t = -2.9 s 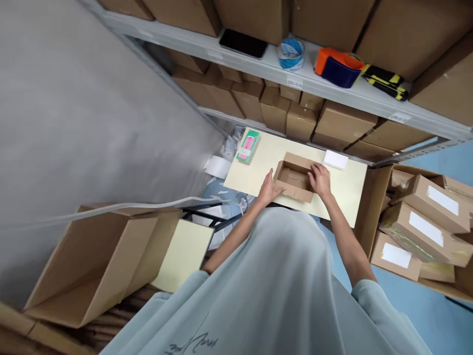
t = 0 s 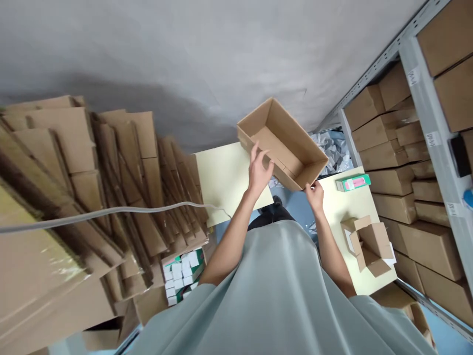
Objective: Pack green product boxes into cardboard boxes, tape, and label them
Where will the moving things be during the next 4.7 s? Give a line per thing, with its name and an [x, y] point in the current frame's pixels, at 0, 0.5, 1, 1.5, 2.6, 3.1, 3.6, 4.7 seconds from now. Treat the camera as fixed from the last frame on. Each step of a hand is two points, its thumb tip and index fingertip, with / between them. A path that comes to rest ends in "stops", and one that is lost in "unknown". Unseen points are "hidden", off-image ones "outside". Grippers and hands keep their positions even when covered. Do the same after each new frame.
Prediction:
large empty cardboard box: [282, 144] [281, 146] [273, 153] stops
cardboard box of crumpled paper: hidden hidden hidden hidden [192, 221] [196, 219] [213, 269] [248, 200]
left hand: [273, 159]/[270, 152] [286, 172]/[286, 166] [275, 173]/[276, 169] [234, 237]/[237, 235] [208, 247]/[207, 243] [218, 246]/[217, 242] [220, 279]/[216, 276] [247, 221]/[245, 225]

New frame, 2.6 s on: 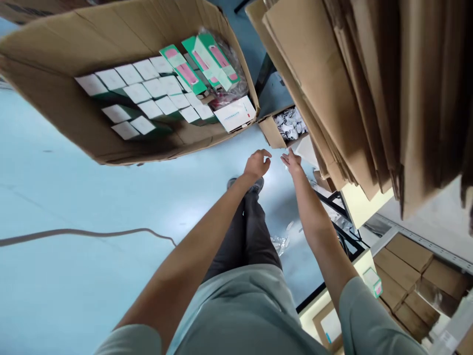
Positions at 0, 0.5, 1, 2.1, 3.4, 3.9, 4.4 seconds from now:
cardboard box of crumpled paper: [285, 126] [289, 131] [290, 203] [399, 226] [415, 175] stops
left hand: [266, 161]/[272, 158] [262, 169]/[266, 166] [260, 211]/[257, 201] [378, 233]/[375, 232] [395, 249]/[387, 244] [387, 322]/[384, 322] [348, 318]/[348, 314]
right hand: [289, 147]/[286, 151] [283, 153]/[280, 154] [291, 238]/[296, 252] [412, 259]/[400, 254] [371, 295]/[368, 286] outside outside/[324, 347]

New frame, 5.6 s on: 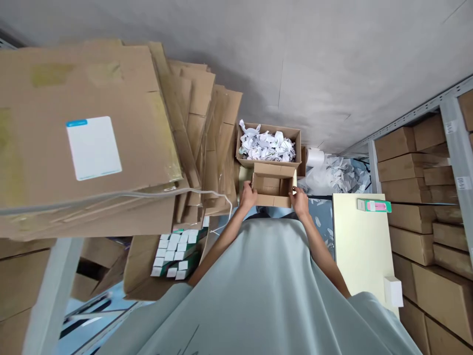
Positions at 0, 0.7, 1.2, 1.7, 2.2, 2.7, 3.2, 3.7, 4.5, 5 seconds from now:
crumpled white paper wad: hidden hidden [280, 150] [276, 181] [271, 189] [264, 186] [271, 188] stops
crumpled white paper wad: hidden hidden hidden hidden hidden hidden [265, 142] [273, 169] [280, 181] [276, 178]
left hand: [253, 190]/[252, 182] [258, 188]/[252, 179] [253, 166]/[253, 163] [278, 177]/[276, 174] [274, 186]/[274, 188] [266, 187]/[263, 183] [264, 181]/[262, 174] [281, 175]/[278, 164] [276, 185]/[281, 178] [275, 186]/[279, 179]
right hand: [291, 193]/[291, 188] [252, 129]/[250, 129] [273, 144]/[268, 148] [278, 185]/[280, 172] [272, 185]/[268, 186] [268, 180]/[266, 180] [265, 143]/[265, 144] [276, 170]/[281, 176] [279, 184]/[276, 181] [277, 190]/[272, 184]

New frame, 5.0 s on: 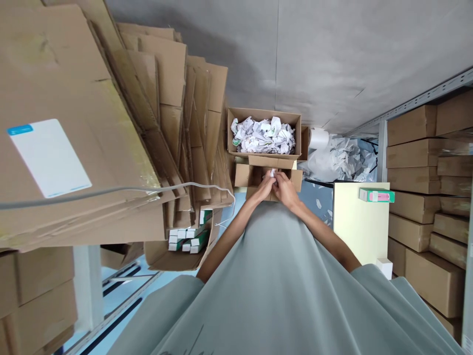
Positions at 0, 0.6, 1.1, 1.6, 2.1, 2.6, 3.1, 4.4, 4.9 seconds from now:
small cardboard shipping box: [269, 177] [268, 177] [268, 178] [269, 179] [304, 203] [352, 235] [367, 243] [362, 247] [362, 247]
green and pink product box: [377, 195] [377, 195] [377, 195] [377, 195] [377, 195] [377, 195] [377, 195] [377, 195] [394, 245]
crumpled white paper wad: [270, 180] [270, 180] [270, 180] [270, 180] [303, 204] [339, 227] [354, 237] stops
crumpled white paper wad: [273, 175] [274, 173] [274, 173] [275, 176] [314, 204] [356, 239] [373, 251] hidden hidden
crumpled white paper wad: hidden hidden [287, 138] [256, 174] [301, 193] [357, 225] [374, 238] [386, 235] hidden
left hand: [273, 179]/[278, 172] [262, 177]/[263, 166] [254, 182]/[245, 171] [252, 184]/[245, 171] [282, 197]/[286, 188] [334, 215]/[341, 210] [354, 223]/[358, 221] [366, 202]/[368, 195] [374, 230]/[387, 229]
right hand: [275, 184]/[269, 178] [278, 156]/[278, 149] [283, 139]/[281, 139] [284, 182]/[287, 178] [319, 223]/[321, 218] [350, 256]/[350, 253] [362, 259]/[361, 256] [398, 236]/[396, 232] [400, 258]/[420, 258]

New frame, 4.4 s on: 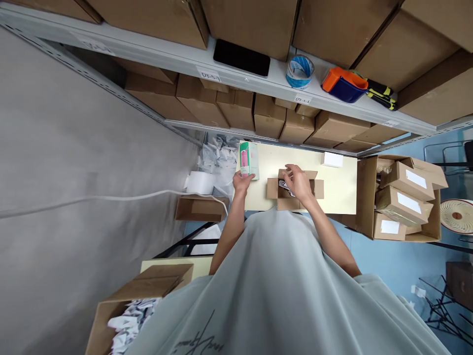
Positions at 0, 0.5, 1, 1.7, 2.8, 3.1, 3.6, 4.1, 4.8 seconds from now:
small cardboard shipping box: [296, 188] [296, 188] [296, 188] [296, 188] [296, 188] [296, 188] [296, 188] [305, 193] [229, 282]
green and pink product box: [248, 160] [294, 180] [298, 186] [308, 188] [307, 194] [306, 191] [305, 191] [304, 193] [227, 283]
left hand: [253, 176]/[246, 170] [276, 195]/[279, 177] [280, 194]/[289, 179] [290, 197]/[298, 182] [296, 203]/[297, 189] [294, 201]/[296, 190] [292, 198]/[295, 191] [288, 203]/[286, 195] [222, 309]/[214, 301]
right hand: [284, 172]/[282, 167] [305, 183]/[308, 159] [307, 194]/[307, 179] [318, 195]/[316, 181] [321, 200]/[316, 186] [318, 195]/[314, 183] [318, 192]/[315, 186] [323, 193]/[320, 189] [244, 265]/[240, 256]

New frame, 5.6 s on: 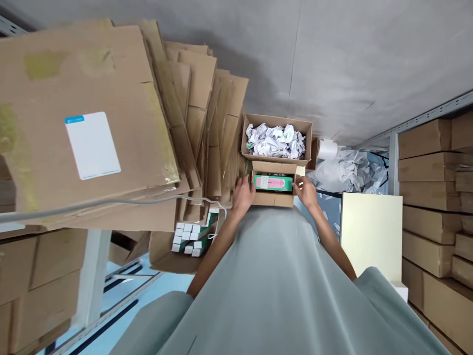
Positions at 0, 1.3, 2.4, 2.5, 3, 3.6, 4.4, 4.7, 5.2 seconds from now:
crumpled white paper wad: hidden [289, 150] [284, 183] [284, 183] [284, 183] [284, 183] hidden hidden hidden
crumpled white paper wad: hidden hidden hidden [272, 145] [275, 140] [273, 180] stops
left hand: [252, 184]/[252, 175] [281, 155]/[284, 145] [269, 161]/[271, 158] [268, 148]/[270, 141] [272, 143]/[275, 131] [266, 175]/[267, 174] [263, 185]/[265, 180] [265, 187]/[270, 183] [270, 188]/[272, 188]
right hand: [294, 184]/[296, 182] [294, 153]/[292, 144] [289, 156]/[286, 151] [284, 145]/[283, 137] [279, 138]/[274, 133] [277, 176]/[275, 174] [276, 178]/[273, 178] stops

